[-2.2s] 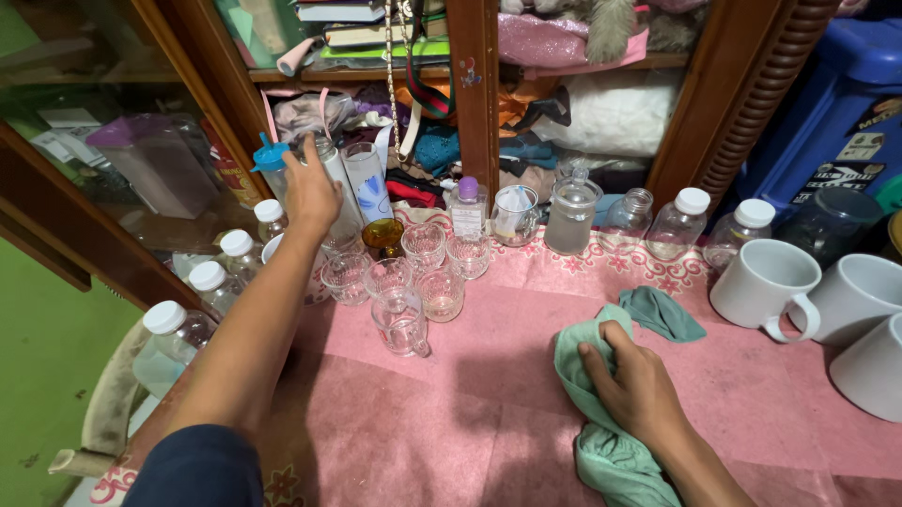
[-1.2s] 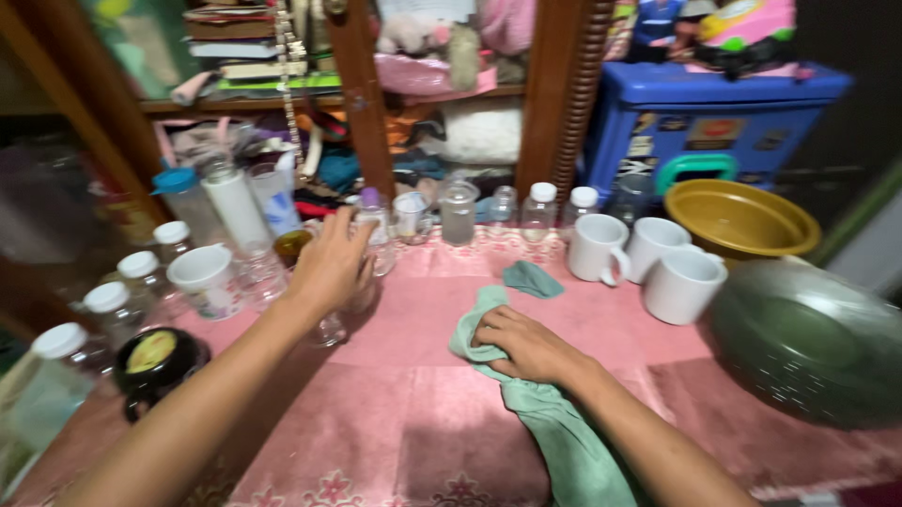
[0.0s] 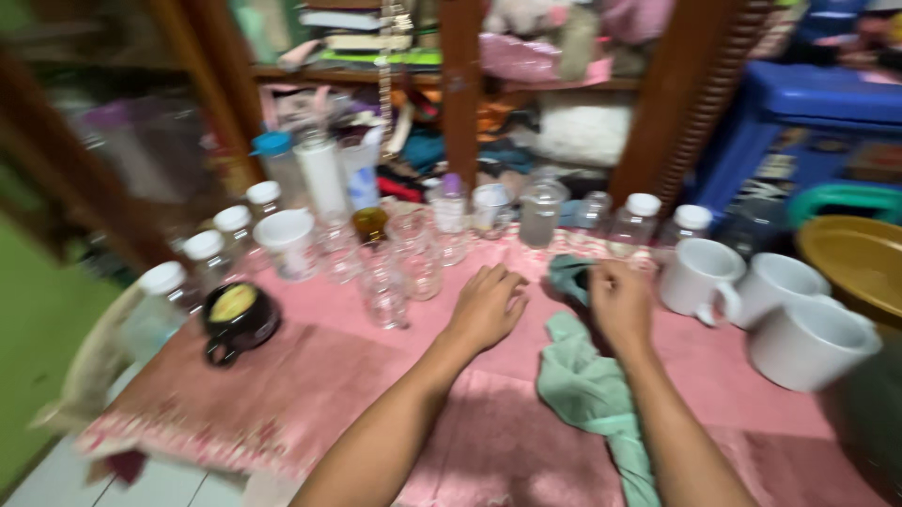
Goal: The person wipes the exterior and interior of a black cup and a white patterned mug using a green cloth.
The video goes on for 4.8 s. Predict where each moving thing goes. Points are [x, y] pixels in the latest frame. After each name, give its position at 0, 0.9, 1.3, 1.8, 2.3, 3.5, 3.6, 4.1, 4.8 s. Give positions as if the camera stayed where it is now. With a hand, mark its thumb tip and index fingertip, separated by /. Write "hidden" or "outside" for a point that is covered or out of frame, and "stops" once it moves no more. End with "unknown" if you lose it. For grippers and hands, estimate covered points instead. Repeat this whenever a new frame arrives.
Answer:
black cup with white lettering: [238, 317] [244, 319] [256, 309] [262, 315] [276, 319] [538, 285] [537, 285] [528, 301] [536, 296]
small teal cloth: [569, 277] [588, 289] [584, 285] [583, 283] [572, 291] [597, 285] [603, 283] [533, 274] [534, 277]
left hand: [526, 299]/[523, 284] [247, 332]/[212, 321] [279, 320]/[244, 277] [275, 347]/[249, 274] [287, 351]/[267, 282] [552, 302]/[525, 247] [549, 302]/[520, 243] [539, 321]/[507, 242] [541, 314]/[531, 262]
right hand: [597, 273]/[598, 274] [608, 263]/[604, 285] [605, 269]/[598, 272] [597, 272]/[594, 273] [585, 276]/[595, 284] [611, 261]/[612, 278] [623, 256]/[622, 276] [538, 305]/[525, 280] [530, 303]/[520, 283]

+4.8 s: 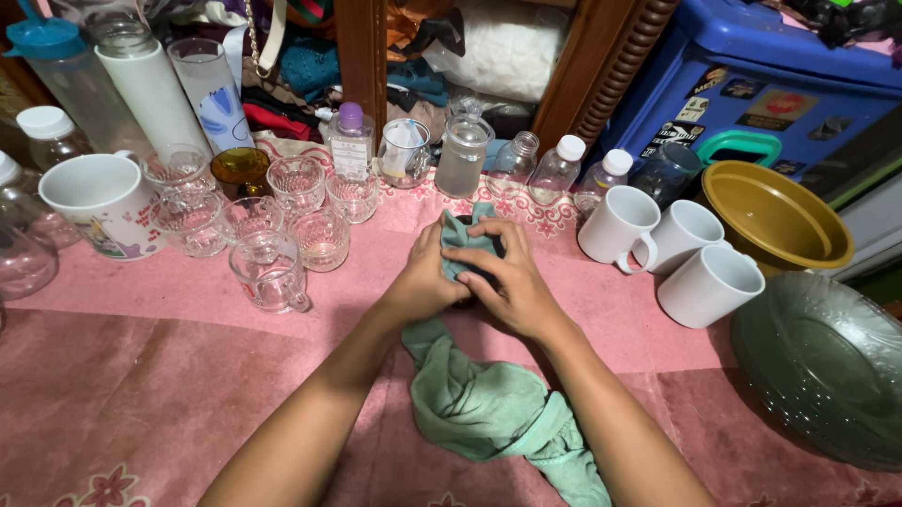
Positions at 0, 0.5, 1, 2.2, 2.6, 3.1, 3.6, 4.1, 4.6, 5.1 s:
black cup with white lettering: [465, 261] [456, 269] [461, 259] [489, 249] [488, 256] [498, 259] [506, 237] [465, 245] [486, 237] [496, 241]
small teal cloth: [464, 239] [453, 246] [478, 246] [518, 232] [513, 241] [530, 282] [523, 279] [495, 233] [527, 247] [519, 286]
left hand: [473, 283]/[460, 221] [474, 284]/[443, 212] [480, 295]/[447, 210] [501, 304]/[463, 203] [493, 300]/[471, 207] [478, 304]/[501, 218] [513, 291]/[472, 202] [499, 281]/[462, 206] [501, 270]/[463, 201] [512, 280]/[472, 198]
right hand: [464, 277]/[452, 253] [473, 268]/[467, 224] [497, 234]/[485, 214] [526, 219]/[491, 217] [528, 215]/[491, 219] [527, 220]/[493, 223] [565, 222]/[507, 208] [514, 254]/[478, 217] [548, 235]/[523, 201] [547, 227]/[498, 215]

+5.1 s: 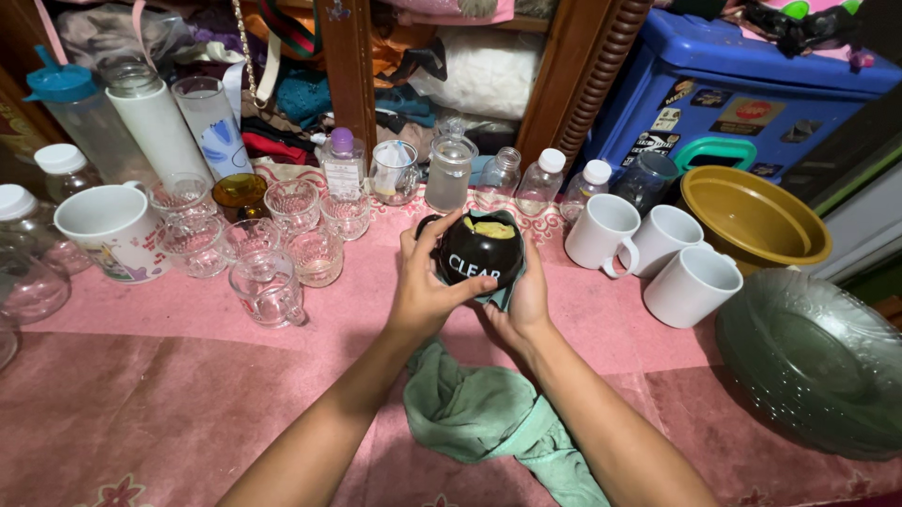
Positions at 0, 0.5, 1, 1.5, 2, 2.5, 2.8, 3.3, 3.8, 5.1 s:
black cup with white lettering: [481, 249] [484, 238] [494, 260] [485, 254] [464, 247] [445, 245] [446, 246] [447, 249] [447, 251] [472, 250]
small teal cloth: [502, 290] [515, 242] [526, 237] [501, 303] [515, 247] [569, 285] stops
large light green cloth: [486, 415] [486, 415] [486, 415] [486, 415] [486, 415] [486, 415] [482, 421] [523, 349] [531, 328] [510, 362]
left hand: [495, 285]/[455, 210] [492, 288]/[451, 203] [490, 317]/[474, 217] [491, 301]/[457, 210] [480, 289]/[442, 218] [462, 278]/[415, 219] [462, 280]/[415, 219] [460, 283]/[417, 225] [461, 286]/[416, 219] [488, 292]/[443, 207]
right hand: [530, 234]/[482, 225] [535, 248]/[528, 208] [538, 228]/[504, 228] [518, 240]/[488, 233] [526, 238]/[526, 241] [445, 426]/[460, 404] [412, 420]/[422, 374] [540, 244]/[531, 238] [585, 213]/[570, 197] [533, 238]/[512, 221]

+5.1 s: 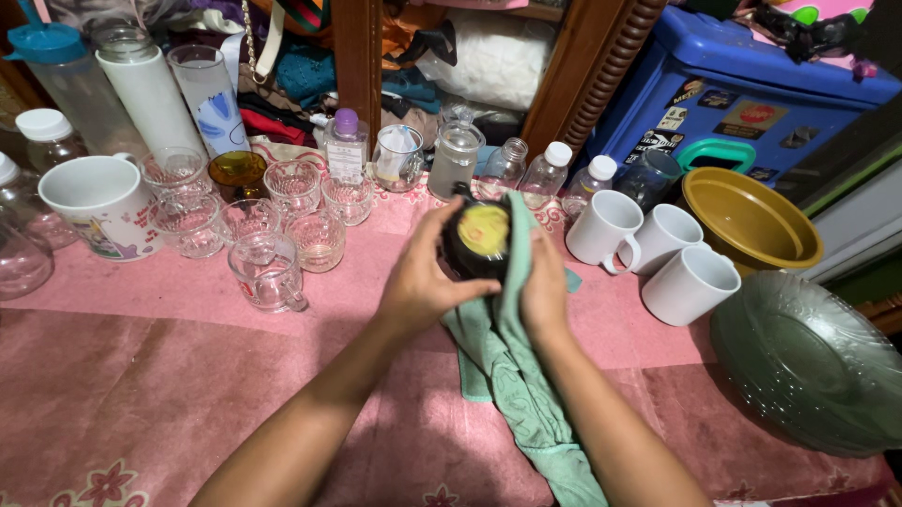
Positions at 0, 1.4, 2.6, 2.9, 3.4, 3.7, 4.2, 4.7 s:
black cup with white lettering: [478, 239] [510, 289] [466, 240] [497, 268] [474, 245] [496, 272] [498, 250] [483, 261]
large light green cloth: [510, 352] [528, 372] [508, 354] [518, 378] [515, 381] [517, 385] [513, 377] [509, 373]
left hand: [495, 282]/[451, 194] [492, 345]/[507, 243] [475, 267]/[436, 207] [488, 295]/[479, 232] [471, 260]/[457, 207] [488, 307]/[484, 227] [482, 271]/[474, 220] [477, 273]/[466, 221]
right hand: [539, 229]/[518, 211] [535, 233]/[510, 227] [556, 227]/[524, 212] [530, 231]/[507, 223] [509, 245]/[499, 212] [526, 237]/[495, 231] [549, 234]/[528, 212] [534, 237]/[511, 218]

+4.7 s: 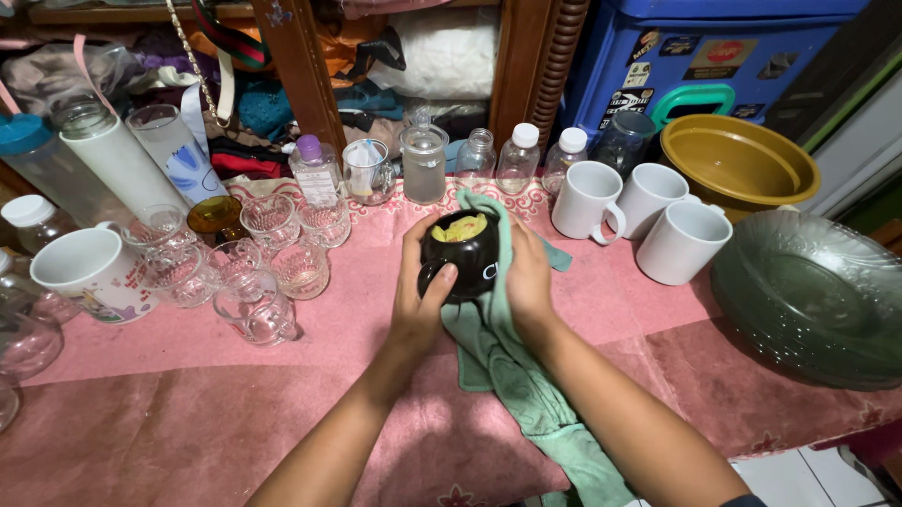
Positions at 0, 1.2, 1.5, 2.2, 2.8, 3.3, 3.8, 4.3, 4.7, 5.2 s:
black cup with white lettering: [462, 253] [422, 247] [454, 249] [425, 252] [445, 300] [443, 302] [404, 273] [415, 278] [440, 262] [440, 259]
large light green cloth: [512, 359] [499, 367] [505, 362] [497, 364] [522, 382] [519, 379] [508, 372] stops
left hand: [455, 267]/[438, 217] [427, 253]/[422, 215] [446, 261]/[425, 214] [395, 230]/[407, 241] [407, 235]/[409, 269] [412, 236]/[410, 270] [355, 224]/[369, 247] [369, 219]/[369, 249] [394, 234]/[396, 225] [457, 289]/[395, 223]
right hand: [509, 221]/[486, 205] [457, 262]/[446, 221] [510, 216]/[471, 203] [453, 285]/[476, 213] [462, 248]/[441, 261] [470, 255]/[453, 261] [457, 283]/[450, 274] [419, 335]/[426, 234] [452, 291]/[445, 230] [468, 276]/[455, 228]

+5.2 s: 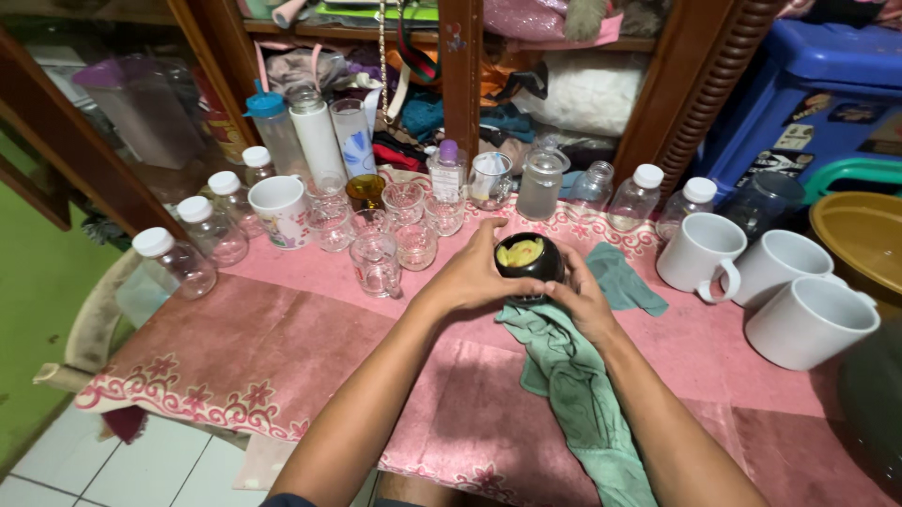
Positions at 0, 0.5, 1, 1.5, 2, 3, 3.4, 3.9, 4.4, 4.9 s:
black cup with white lettering: [527, 263] [490, 285] [417, 153] [365, 133] [255, 234] [253, 277] [251, 272] [246, 270] [246, 270] [235, 271]
left hand: [535, 289]/[496, 225] [492, 323]/[481, 252] [415, 196]/[409, 117] [367, 173]/[347, 89] [267, 264]/[222, 199] [279, 290]/[210, 255] [279, 280]/[210, 257] [275, 271]/[209, 260] [276, 272]/[207, 256] [266, 288]/[240, 275]
right hand: [549, 286]/[548, 243] [514, 316]/[505, 261] [505, 314]/[497, 272] [504, 308]/[492, 282] [505, 304]/[491, 284] [508, 300]/[493, 284] [508, 301]/[493, 284] [506, 301]/[493, 286] [505, 304]/[492, 288] [492, 335]/[477, 305]

